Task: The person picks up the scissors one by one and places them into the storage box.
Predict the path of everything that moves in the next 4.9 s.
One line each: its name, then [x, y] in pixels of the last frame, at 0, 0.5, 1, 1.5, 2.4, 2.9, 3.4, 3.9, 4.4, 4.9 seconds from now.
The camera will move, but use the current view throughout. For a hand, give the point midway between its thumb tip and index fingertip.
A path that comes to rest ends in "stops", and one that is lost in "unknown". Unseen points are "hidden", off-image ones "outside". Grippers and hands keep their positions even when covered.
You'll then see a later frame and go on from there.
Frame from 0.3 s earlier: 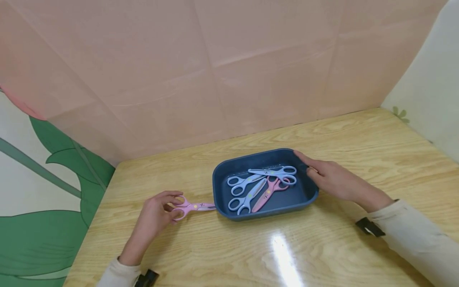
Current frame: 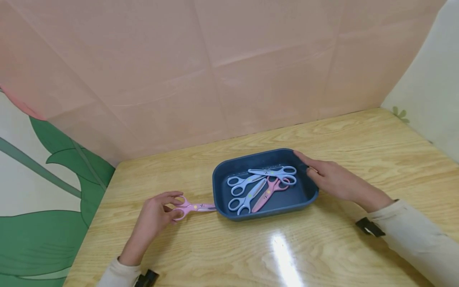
pink scissors: [194, 207] [194, 208] [194, 206] [193, 206] [196, 207] [196, 207] [187, 197] [183, 187] [196, 177] [214, 176]
left hand: [192, 205] [192, 208] [191, 208] [191, 207] [195, 209] [194, 208] [182, 198] [178, 190] [192, 185] [210, 183]

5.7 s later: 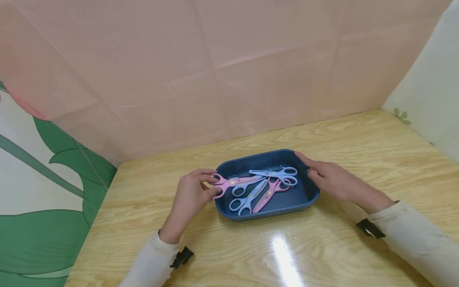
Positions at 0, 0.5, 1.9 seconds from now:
pink scissors: [233, 183] [248, 190] [271, 201]
left hand: [229, 187] [243, 192] [263, 197]

